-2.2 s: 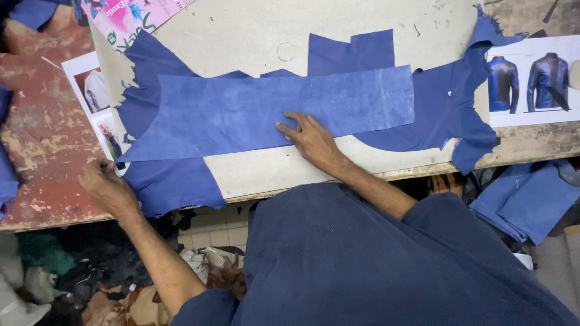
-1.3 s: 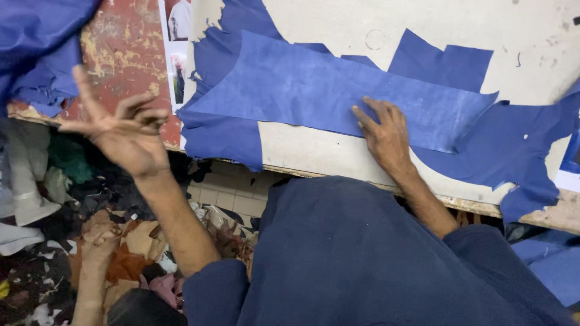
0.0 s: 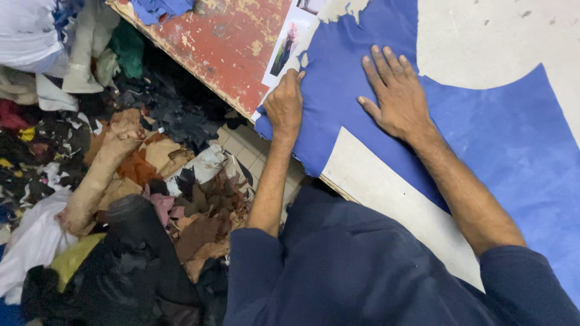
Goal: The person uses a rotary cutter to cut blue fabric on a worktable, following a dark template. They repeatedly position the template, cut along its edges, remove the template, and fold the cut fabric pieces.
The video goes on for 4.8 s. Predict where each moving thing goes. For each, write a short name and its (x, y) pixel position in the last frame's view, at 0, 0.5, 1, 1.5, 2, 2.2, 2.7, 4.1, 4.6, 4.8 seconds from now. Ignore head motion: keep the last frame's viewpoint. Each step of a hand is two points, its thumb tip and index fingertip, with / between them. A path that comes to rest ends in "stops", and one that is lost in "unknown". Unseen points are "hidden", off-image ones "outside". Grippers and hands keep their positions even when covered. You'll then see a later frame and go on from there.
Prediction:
long light-blue leather panel: (517, 163) (517, 163) (517, 163) (517, 163) (517, 163) (517, 163) (525, 194) (436, 136) (440, 128) (441, 127)
ragged dark-blue leather hide: (372, 118) (367, 114) (391, 114) (393, 137) (400, 112) (402, 120) (391, 126) (527, 165) stops
left hand: (301, 72)/(292, 79) (286, 83)/(278, 88) (290, 73)/(283, 78) (291, 77)/(285, 81) (289, 69)/(283, 69) (287, 65)/(280, 66) (288, 56)/(280, 55) (283, 53)/(274, 54) (293, 58)/(277, 50) (300, 65)/(297, 62)
right hand: (358, 101)/(366, 58) (358, 105)/(373, 60) (330, 156)/(330, 110) (347, 104)/(343, 56) (344, 145)/(347, 98) (377, 180)/(381, 134) (417, 173)/(446, 132) (365, 122)/(354, 102) stops

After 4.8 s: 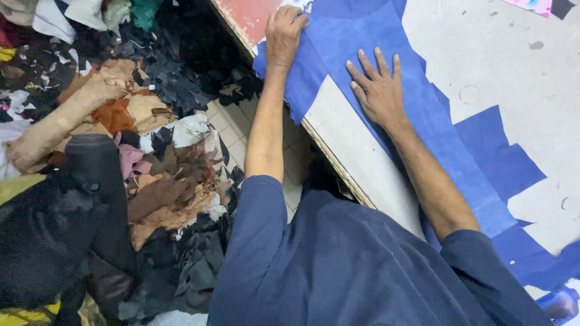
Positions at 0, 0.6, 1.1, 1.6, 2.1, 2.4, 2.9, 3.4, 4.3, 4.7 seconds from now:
long light-blue leather panel: (412, 113) (406, 119) (403, 123) (404, 131) (409, 126) (408, 128) (410, 132) (401, 120) (399, 137) (397, 135)
left hand: (307, 21)/(306, 16) (314, 27)/(300, 17) (311, 34)/(296, 21) (309, 33)/(295, 19) (309, 32)/(295, 20) (309, 32)/(295, 20) (308, 31)/(294, 20) (362, 96)/(367, 83) (403, 168)/(419, 153) (403, 166)/(420, 153)
right hand: (351, 84)/(347, 64) (350, 89)/(348, 66) (458, 229)/(471, 223) (454, 241)/(464, 251) (475, 229)/(478, 235) (467, 230)/(475, 238) (462, 229)/(486, 231) (441, 220)/(448, 212) (455, 236)/(470, 235) (458, 238)/(470, 235)

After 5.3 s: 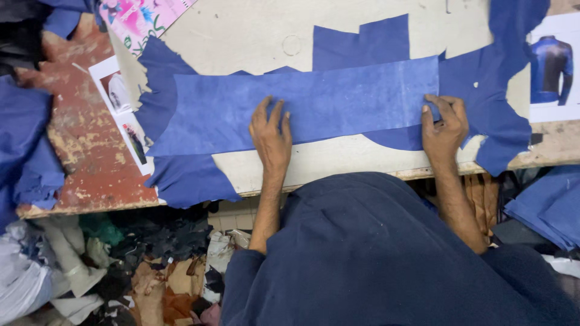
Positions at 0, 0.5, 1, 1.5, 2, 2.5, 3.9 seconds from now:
long light-blue leather panel: (299, 107) (298, 105) (298, 107) (296, 106) (291, 106) (272, 108) outside
left hand: (287, 115)/(279, 102) (247, 127)/(219, 118) (248, 130)/(220, 122) (236, 129)/(207, 123) (235, 127)/(204, 123) (266, 118)/(262, 115) (346, 134)/(347, 115)
right hand: (425, 109)/(428, 96) (429, 108)/(430, 96) (432, 107)/(431, 97) (435, 110)/(435, 98) (432, 108)/(435, 94) (377, 117)/(380, 90) outside

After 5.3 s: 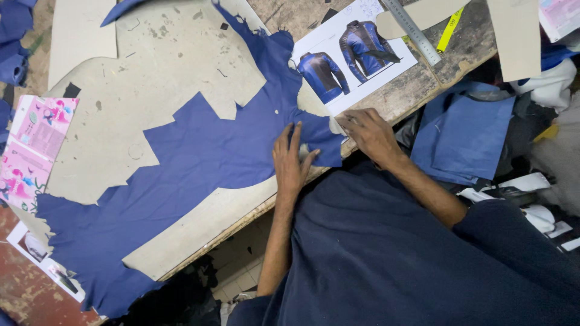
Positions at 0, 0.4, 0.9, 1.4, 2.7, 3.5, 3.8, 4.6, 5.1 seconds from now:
ragged dark-blue leather hide: (186, 168) (187, 170) (186, 169) (186, 170) (181, 167) (184, 165) (183, 166) (186, 166) (198, 154)
bunch of small blue and black leather pieces: (469, 134) (469, 134) (469, 134) (469, 134) (473, 126) outside (569, 142) (480, 126) (512, 140)
left hand: (315, 150)/(299, 125) (307, 143)/(305, 137) (269, 147)/(267, 143) (269, 145)/(268, 141) (263, 148)/(259, 145) (261, 148)/(259, 146) (261, 147)/(258, 145) (261, 147)/(258, 146) (395, 149)/(410, 137)
right hand: (351, 133)/(342, 121) (364, 103)/(359, 99) (363, 105)/(357, 101) (363, 106)/(356, 101) (446, 139)/(467, 120) outside outside (432, 145)/(464, 122) (507, 147)/(517, 142)

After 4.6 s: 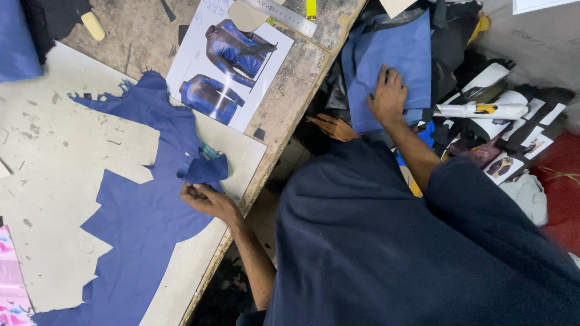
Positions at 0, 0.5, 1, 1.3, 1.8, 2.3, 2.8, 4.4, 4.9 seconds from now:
ragged dark-blue leather hide: (136, 234) (144, 223) stops
bunch of small blue and black leather pieces: (401, 56) (439, 55) (498, 155) (484, 181) (501, 163) (497, 156) (460, 129) (390, 73) (390, 73)
wide blue leather panels: (381, 77) (381, 77) (388, 83) (391, 83) (468, 106) (421, 59) (370, 54) stops
left hand: (195, 184)/(193, 182) (319, 128)/(325, 113) (375, 34)/(381, 18) (379, 26)/(381, 17) (462, 62)/(496, 47) (398, 99)/(405, 92) (371, 107)/(376, 85) (385, 210)/(398, 199) unknown
right hand: (366, 94)/(385, 59) (436, 67)/(445, 55) (498, 168)/(507, 157) (485, 194)/(497, 186) (503, 172)/(508, 161) (498, 165)/(502, 154) (459, 138)/(468, 122) (376, 111)/(395, 98) (345, 111)/(340, 97)

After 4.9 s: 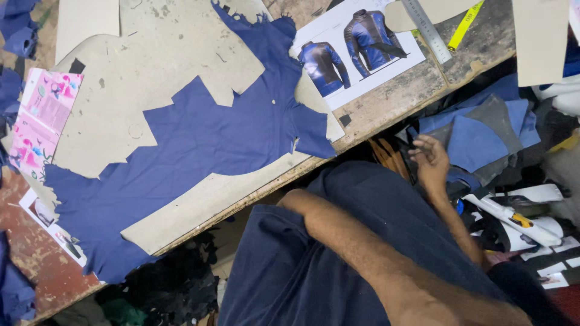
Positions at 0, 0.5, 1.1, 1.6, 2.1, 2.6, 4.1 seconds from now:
right hand: (415, 150)/(418, 135) (352, 148)/(343, 130) (349, 172)/(338, 161) (280, 162)/(272, 140) (247, 158)/(255, 117) (249, 151)/(253, 117) (251, 144)/(250, 115)

